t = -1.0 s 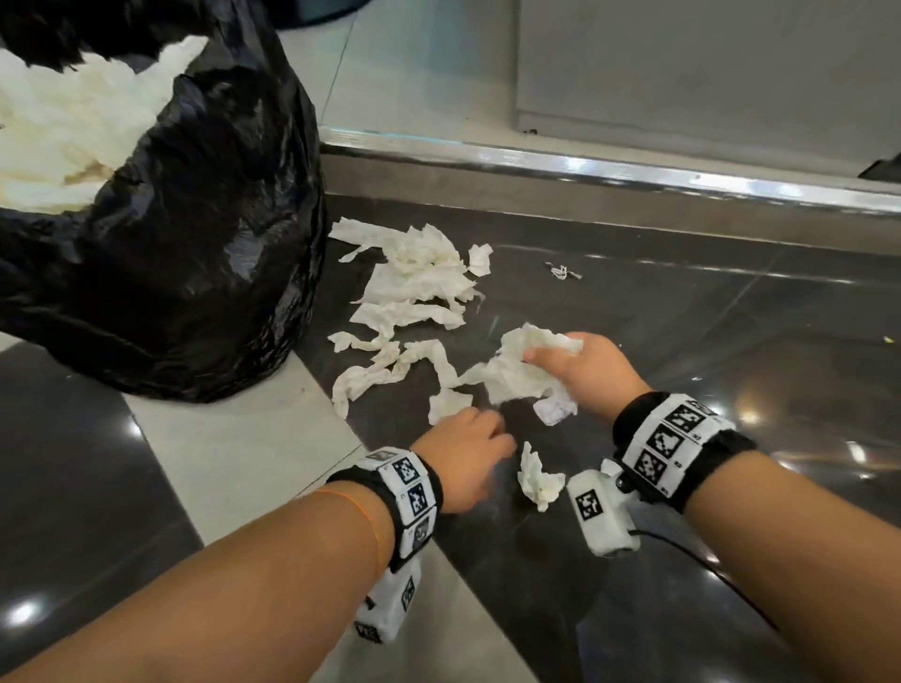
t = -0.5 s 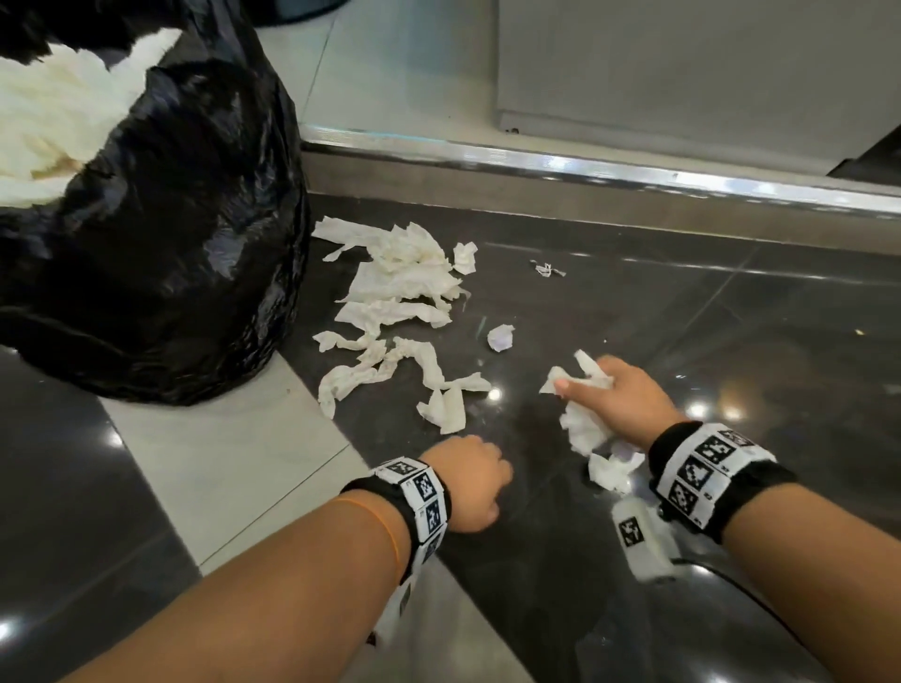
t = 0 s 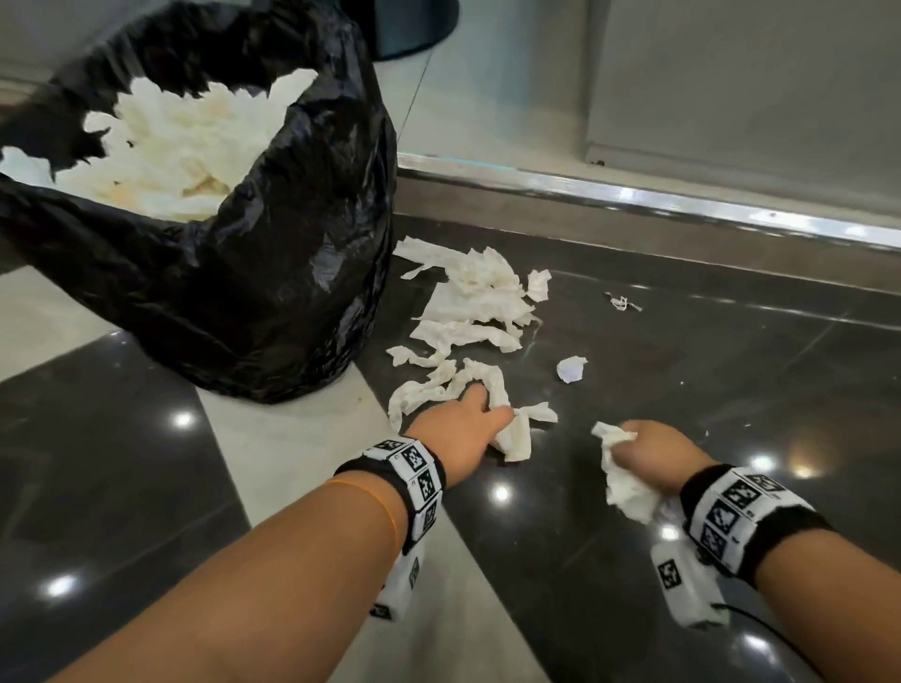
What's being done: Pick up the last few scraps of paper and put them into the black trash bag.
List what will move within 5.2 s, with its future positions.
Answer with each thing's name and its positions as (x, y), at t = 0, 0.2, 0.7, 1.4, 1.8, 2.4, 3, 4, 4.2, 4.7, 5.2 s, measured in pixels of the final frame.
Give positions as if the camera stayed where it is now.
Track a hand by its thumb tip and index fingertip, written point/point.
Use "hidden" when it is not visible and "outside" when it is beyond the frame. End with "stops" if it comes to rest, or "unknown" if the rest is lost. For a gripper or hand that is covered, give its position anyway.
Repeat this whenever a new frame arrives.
crumpled white tissue wad: (624, 476) (593, 459) (557, 444) (560, 449) (553, 415) (553, 298) (478, 69) (283, 31) stops
ragged white tissue strip: (458, 335) (458, 335) (458, 335) (458, 335) (444, 357) (351, 92) hidden hidden hidden hidden hidden
large crumpled white tissue: (479, 289) (479, 289) (479, 289) (479, 289) (479, 289) (479, 289) (479, 289) (479, 289) (479, 289) (481, 321) (400, 366)
long flat tissue strip: (424, 255) (424, 255) (424, 255) (424, 255) (424, 255) (424, 255) (424, 255) (424, 255) (424, 255) (448, 269) (461, 294)
left hand: (485, 440)/(498, 417) (502, 435)/(498, 367) (449, 407)/(447, 411) (417, 373)/(452, 328) (443, 360)/(437, 354) (384, 93)/(349, 115) (149, 74)/(172, 77) (446, 348)/(480, 324) (490, 371)/(510, 323) (448, 318)/(454, 314) (385, 348)/(395, 347)
right hand: (612, 454)/(616, 464) (553, 386)/(573, 429) (514, 402)/(530, 365) (538, 409)/(559, 425) (540, 397)/(536, 386) (500, 259)/(517, 248) (443, 16)/outside (601, 392)/(593, 371) (635, 408)/(626, 387) (558, 367)/(553, 329) (488, 318)/(500, 296)

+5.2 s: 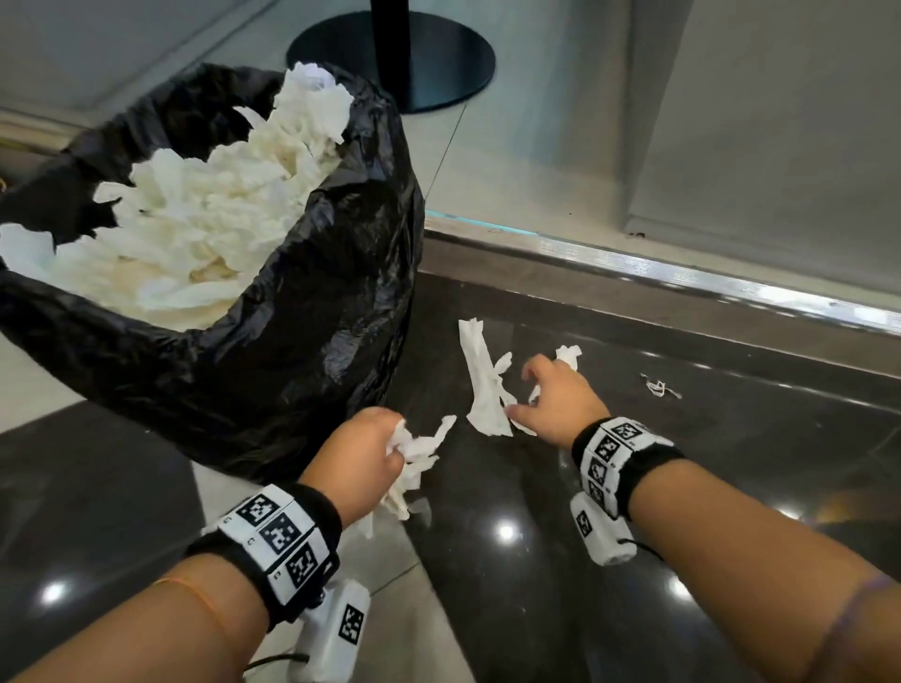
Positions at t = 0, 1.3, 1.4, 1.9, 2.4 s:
large crumpled white tissue: (411, 462) (444, 446) (438, 416) (89, 13) (203, 231)
long flat tissue strip: (483, 377) (575, 372) (571, 383) (481, 179) hidden
left hand: (396, 448)/(407, 447) (427, 448)/(420, 453) (418, 422)/(407, 423) (50, 98)/(7, 30) (206, 327)/(197, 280)
right hand: (512, 409)/(526, 383) (591, 375)/(579, 347) (586, 379)/(583, 374) (456, 203)/(479, 198) (254, 240)/(277, 228)

